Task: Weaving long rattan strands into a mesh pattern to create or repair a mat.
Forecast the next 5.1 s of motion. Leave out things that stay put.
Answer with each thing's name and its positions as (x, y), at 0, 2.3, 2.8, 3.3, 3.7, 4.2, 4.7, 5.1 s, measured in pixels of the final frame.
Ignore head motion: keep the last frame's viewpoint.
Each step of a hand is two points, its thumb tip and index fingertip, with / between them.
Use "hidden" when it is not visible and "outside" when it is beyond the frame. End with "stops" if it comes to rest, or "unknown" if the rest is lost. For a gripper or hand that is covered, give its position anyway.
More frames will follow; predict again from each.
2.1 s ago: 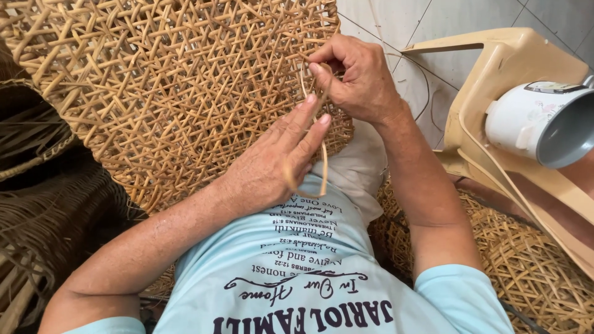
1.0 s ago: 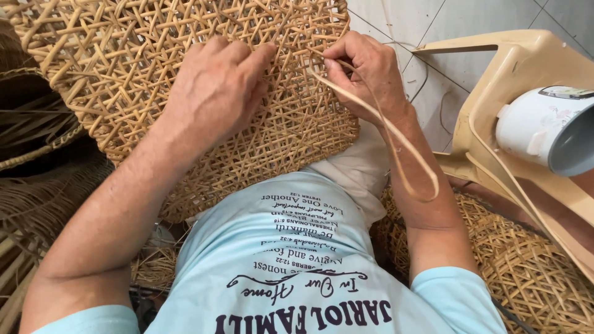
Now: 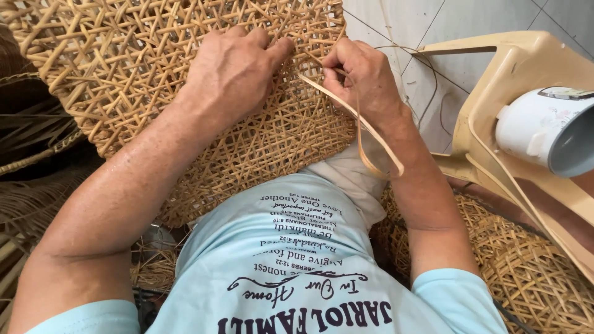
long thin rattan strand: (394, 160) (427, 219) (438, 219) (470, 224) (440, 219) (435, 210) (417, 222) (379, 225)
left hand: (263, 65)/(275, 41) (322, 44)/(304, 31) (313, 68)/(301, 58) (320, 100)/(327, 93) (308, 82)/(308, 74) (294, 77)/(304, 49) (300, 89)/(308, 41) (297, 94)/(308, 85)
right hand: (328, 73)/(330, 66) (355, 35)/(356, 35) (353, 49)/(353, 46) (361, 68)/(358, 63) (336, 60)/(341, 52) (333, 96)/(337, 82) (343, 83)/(342, 72) (334, 112)/(329, 103)

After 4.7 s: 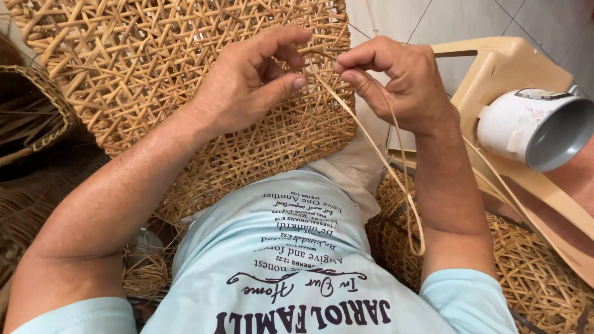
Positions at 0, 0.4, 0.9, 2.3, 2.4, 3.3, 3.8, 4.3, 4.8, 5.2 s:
long thin rattan strand: (415, 213) (379, 218) (324, 235) (249, 109) (253, 122) (170, 116) (168, 109) (139, 98) (163, 29) (162, 107)
left hand: (299, 84)/(309, 36) (297, 88)/(308, 80) (301, 97)/(299, 96) (295, 143)/(302, 85) (298, 153)/(304, 94) (291, 145)/(295, 90) (284, 137)/(286, 79) (295, 145)/(296, 85) (302, 155)/(311, 100) (301, 153)/(304, 98)
right hand: (342, 78)/(341, 67) (334, 106)/(329, 97) (332, 126)/(327, 112) (306, 8)/(321, 40) (297, 8)/(314, 37) (263, 23)/(281, 38) (264, 35)/(287, 46) (291, 24)/(303, 37) (313, 21)/(321, 39) (292, 8)/(308, 26)

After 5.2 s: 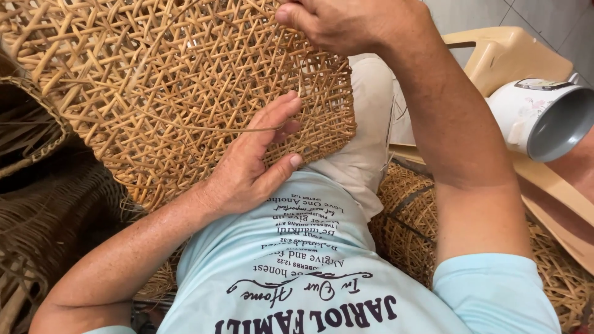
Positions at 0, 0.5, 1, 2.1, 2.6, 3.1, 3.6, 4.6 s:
long thin rattan strand: (153, 116) (152, 123) (158, 127) (153, 133) (149, 133) (127, 63) (195, 144) (339, 218)
left hand: (297, 158)/(298, 103) (292, 159)/(295, 103) (294, 161)/(297, 106) (293, 159)/(296, 103) (294, 157)/(294, 101) (297, 158)/(298, 101) (306, 166)/(319, 111) (328, 160)/(345, 119)
right hand: (284, 9)/(300, 26) (273, 14)/(288, 28) (274, 26)/(293, 37) (264, 22)/(279, 34) (262, 19)/(276, 29) (299, 39)/(310, 46) (305, 53)/(306, 54) (320, 64)/(320, 58)

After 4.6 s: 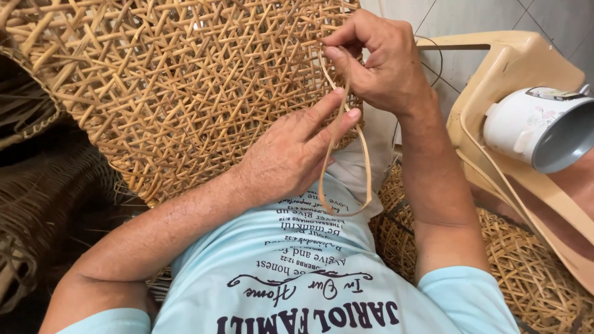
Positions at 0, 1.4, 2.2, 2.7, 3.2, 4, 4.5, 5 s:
long thin rattan strand: (339, 214) (397, 206) (407, 210) (403, 228) (405, 226) (387, 242) (345, 200) (224, 145)
left hand: (331, 155)/(352, 113) (328, 155)/(357, 119) (292, 100)/(315, 85) (310, 174)/(319, 154) (307, 162)/(305, 151) (300, 128)/(303, 126) (319, 131)/(336, 97) (331, 141)/(357, 102)
right hand: (330, 54)/(331, 48) (343, 64)/(345, 58) (372, 121)/(381, 111) (354, 136)/(356, 132) (345, 153)/(344, 151) (353, 167)/(343, 171) (370, 81)/(373, 69) (347, 44)/(350, 33)

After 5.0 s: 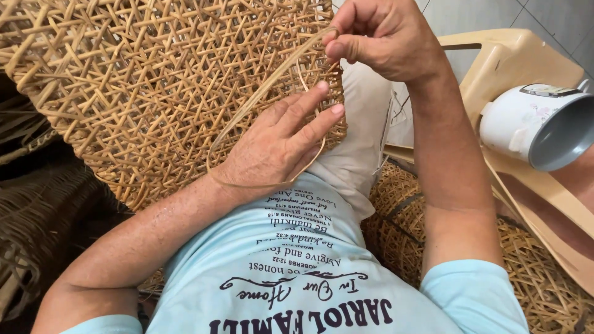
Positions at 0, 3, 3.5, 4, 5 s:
long thin rattan strand: (213, 153) (134, 122) (142, 122) (152, 140) (123, 103)
left hand: (319, 146)/(339, 108) (298, 146)/(298, 91) (300, 146)/(301, 95) (298, 147)/(301, 95) (304, 149)/(309, 100)

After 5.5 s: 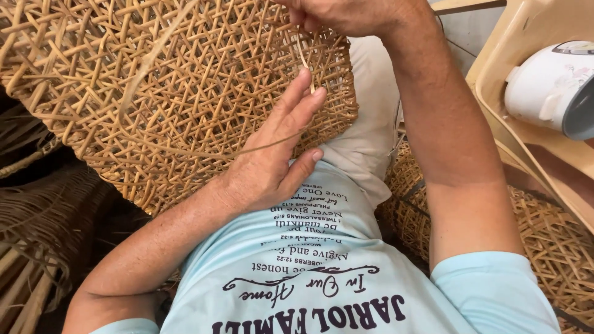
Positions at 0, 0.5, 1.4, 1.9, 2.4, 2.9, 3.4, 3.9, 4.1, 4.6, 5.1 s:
long thin rattan strand: (123, 113) (198, 144) (346, 172) (288, 139) (269, 211) (304, 181) (315, 159) (311, 155) (299, 167) (345, 136) (308, 170)
left hand: (317, 152)/(321, 94) (320, 158)/(335, 105) (327, 169)/(348, 129) (325, 170)/(353, 128) (324, 159)/(349, 123) (316, 152)/(331, 111) (262, 52)/(261, 13) (259, 45)/(261, 19) (259, 51)/(264, 17) (263, 49)/(264, 17) (263, 46)/(263, 21)
right hand: outside/(295, 23) (294, 16)/(299, 34) (296, 59)/(306, 54) (312, 42)/(313, 41) (319, 42)/(314, 41) (316, 45)/(318, 44) (317, 45)/(315, 44) (317, 47)/(316, 44) (315, 47)/(317, 47) (319, 47)/(321, 47) (309, 52)/(312, 50)

